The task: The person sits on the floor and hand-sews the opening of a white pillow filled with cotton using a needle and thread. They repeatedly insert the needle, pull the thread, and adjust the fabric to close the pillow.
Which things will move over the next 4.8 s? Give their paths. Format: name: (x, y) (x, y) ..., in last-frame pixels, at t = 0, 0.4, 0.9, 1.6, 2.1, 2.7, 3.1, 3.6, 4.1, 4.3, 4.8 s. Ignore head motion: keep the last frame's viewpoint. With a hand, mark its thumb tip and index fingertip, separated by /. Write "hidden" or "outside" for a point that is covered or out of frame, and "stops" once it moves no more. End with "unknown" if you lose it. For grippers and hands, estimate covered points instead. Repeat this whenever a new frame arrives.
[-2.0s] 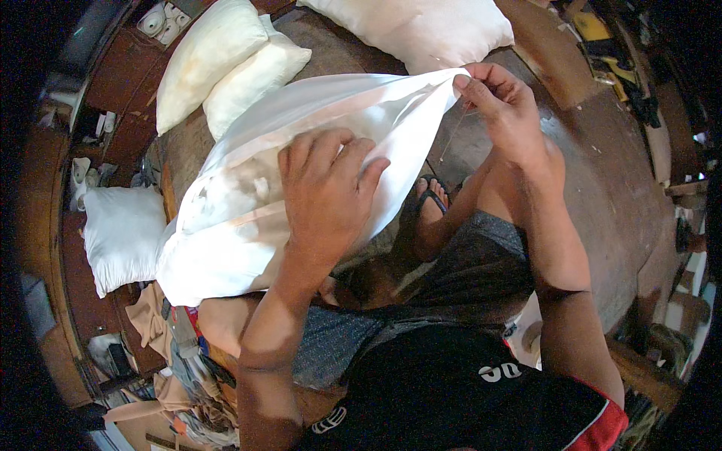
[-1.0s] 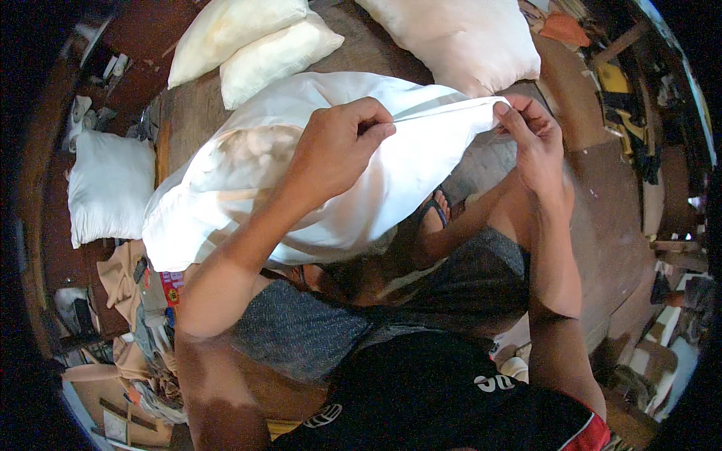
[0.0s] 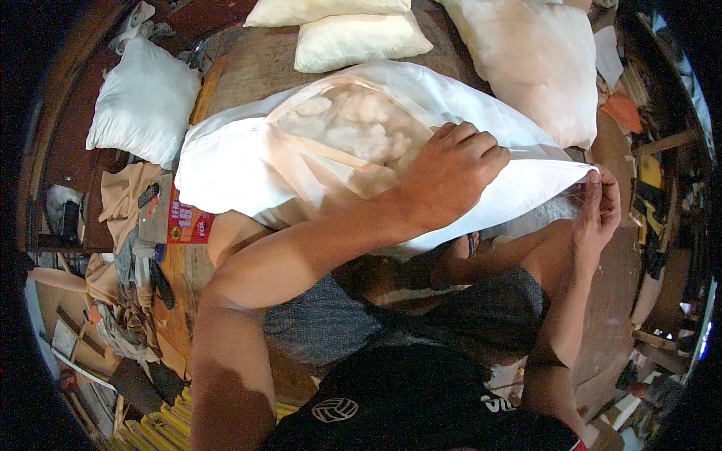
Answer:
white pillow with open seam and cotton filling: (367, 156) (396, 159) (405, 162) (395, 160) (397, 157) (407, 158) (417, 159) (418, 162) stops
left hand: (493, 169)/(499, 157) (412, 115)/(412, 107) (405, 117)/(405, 111) (352, 184)/(352, 171) (359, 150)/(360, 137) (438, 175)/(451, 156) (434, 177)/(439, 161) (491, 174)/(491, 159) (490, 167)/(490, 151) (510, 172)/(509, 158) (503, 158)/(498, 153)

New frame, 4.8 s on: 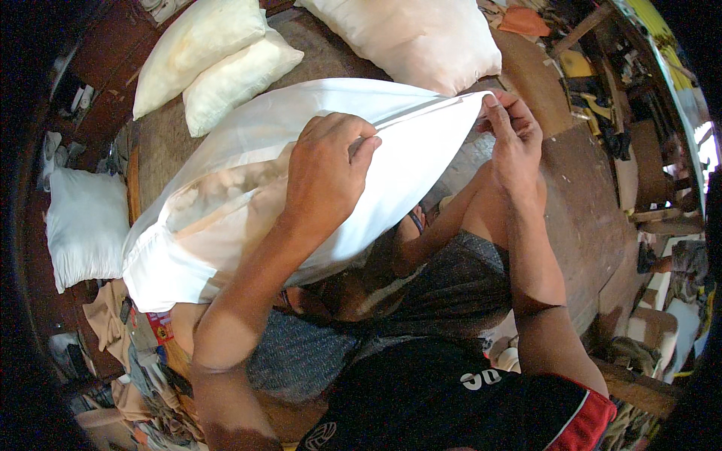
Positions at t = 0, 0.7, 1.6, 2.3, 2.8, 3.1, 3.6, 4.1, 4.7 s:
white pillow with open seam and cotton filling: (300, 186) (290, 186) (279, 194) (280, 192) (281, 194) (283, 195) (274, 193) (267, 194) (268, 194)
curved needle with white thread: hidden hidden hidden hidden hidden hidden (462, 130) (438, 116) (409, 125)
left hand: (374, 140)/(367, 138) (447, 129)/(436, 103) (422, 144)/(418, 128) (403, 134)/(397, 127) (412, 140)/(409, 134) (423, 148)/(419, 133) (400, 129)/(395, 123) (391, 119)/(386, 115) (397, 122)/(392, 119)
right hand: (490, 98)/(481, 95) (459, 116)/(453, 108) (436, 133)/(432, 124) (436, 145)/(424, 127) (426, 150)/(426, 135) (430, 140)/(432, 130) (442, 130)/(436, 105) (459, 126)/(442, 111) (441, 132)/(423, 125)

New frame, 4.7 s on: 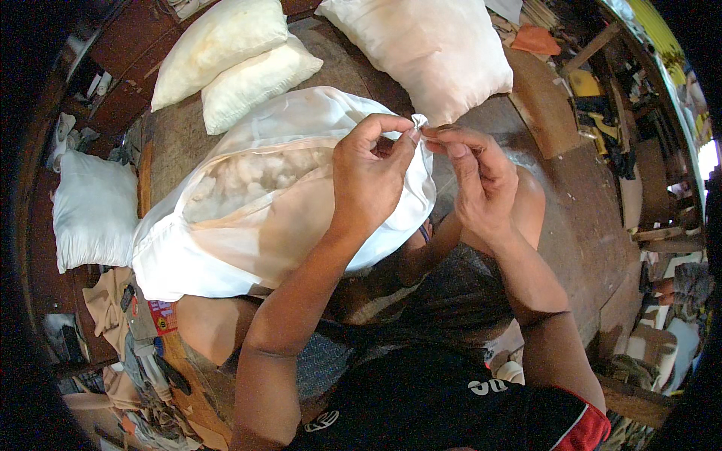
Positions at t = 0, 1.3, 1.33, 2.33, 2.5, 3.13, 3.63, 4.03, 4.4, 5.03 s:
curved needle with white thread: (425, 135) (423, 138) (423, 138) (421, 131) (418, 131) (414, 133) (409, 140) (410, 133) (406, 136) hidden
right hand: (455, 143)/(438, 136) (446, 149)/(438, 139) (445, 150)/(438, 139) (437, 155)/(431, 136) (435, 155)/(426, 137) (427, 157)/(419, 137) (426, 162)/(416, 146) (427, 155)/(420, 140) (420, 160)/(409, 142) (414, 157)/(405, 135)

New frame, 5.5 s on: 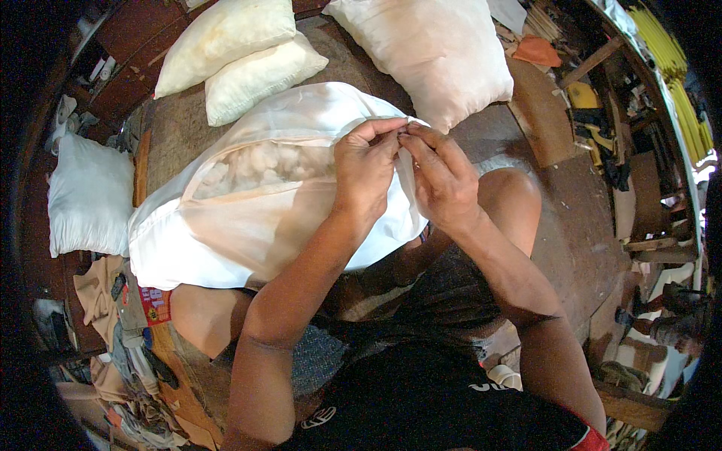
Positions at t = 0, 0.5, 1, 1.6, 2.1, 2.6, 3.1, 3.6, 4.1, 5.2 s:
curved needle with white thread: hidden (417, 125) (418, 127) (417, 131) (419, 126) (420, 122) (409, 102) (444, 121) (437, 108) (579, 131)
left hand: (400, 132)/(404, 122) (414, 130)/(410, 116) (410, 130)/(411, 124) (410, 138)/(413, 129) (413, 141)/(412, 134) (425, 138)/(422, 130) (413, 132)/(410, 124) (426, 155)/(423, 151) (418, 158)/(417, 153) (384, 131)/(382, 121)
right hand: (410, 156)/(405, 137) (433, 142)/(430, 130) (435, 147)/(431, 138) (431, 144)/(428, 136) (427, 141)/(425, 133) (436, 140)/(433, 127) (440, 141)/(439, 129) (449, 121)/(440, 123) (440, 120)/(430, 118) (585, 134)/(583, 128)

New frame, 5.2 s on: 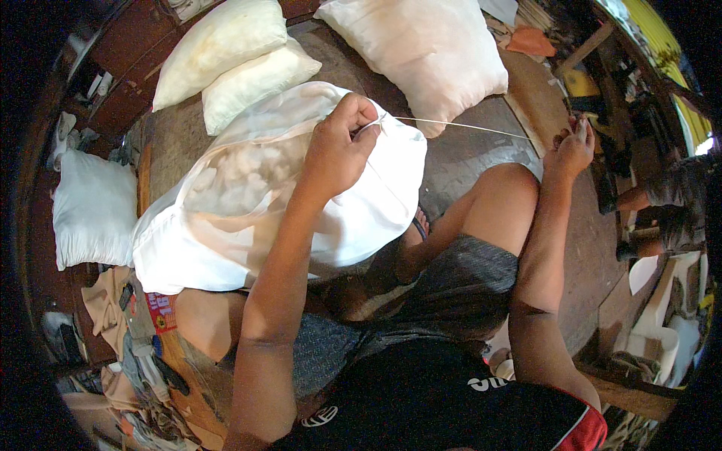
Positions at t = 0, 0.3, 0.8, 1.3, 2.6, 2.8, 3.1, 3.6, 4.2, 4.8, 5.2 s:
curved needle with white thread: (575, 117) (587, 137) (587, 142) (445, 55) (389, 105) (388, 105) (390, 103) (384, 92) (275, 79) (55, 201) (42, 239)
left hand: (374, 128)/(372, 119) (375, 124)/(372, 111) (374, 120)/(371, 104) (374, 117)/(370, 104) (381, 114)/(378, 115) (383, 114)/(378, 114) (383, 115)/(380, 116) (379, 99)/(389, 102) (253, 69)/(270, 66) (36, 255)/(42, 198) unknown
right hand: (582, 119)/(579, 115) (581, 135)/(580, 130) (588, 140)/(586, 137) (476, 78)/(463, 63) (420, 113)/(411, 108) (418, 114)/(409, 109) (421, 112)/(410, 108) (412, 119)/(404, 103) (437, 48)/(428, 41) (408, 145)/(380, 103) (428, 139)/(421, 135)

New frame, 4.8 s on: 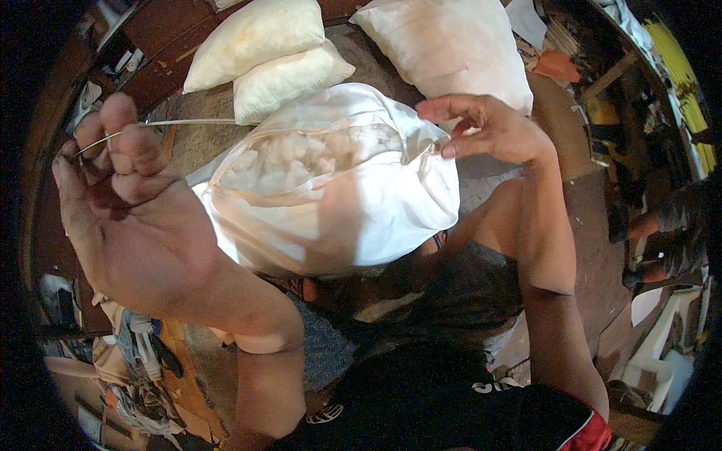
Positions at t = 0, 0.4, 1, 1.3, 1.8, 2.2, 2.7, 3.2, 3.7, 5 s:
white pillow with open seam and cotton filling: (322, 183) (324, 182) (332, 182) (334, 180) (334, 180) (334, 184) (335, 184) (345, 178) (338, 177) (319, 188)
curved needle with white thread: (97, 142) (63, 187) (53, 266) (99, 224) (415, 112) (468, 121) (492, 127) (501, 103) (499, 98) hidden
left hand: (60, 194)/(83, 135) (53, 252)/(45, 195) unknown
right hand: (443, 154)/(421, 112) (459, 152)/(453, 147) (474, 136)/(471, 133) (488, 116)/(479, 97) (482, 143)/(463, 122) (607, 114)/(604, 90) (484, 137)/(478, 129) (507, 125)/(499, 116) (511, 122)/(505, 113) (522, 127)/(517, 119)

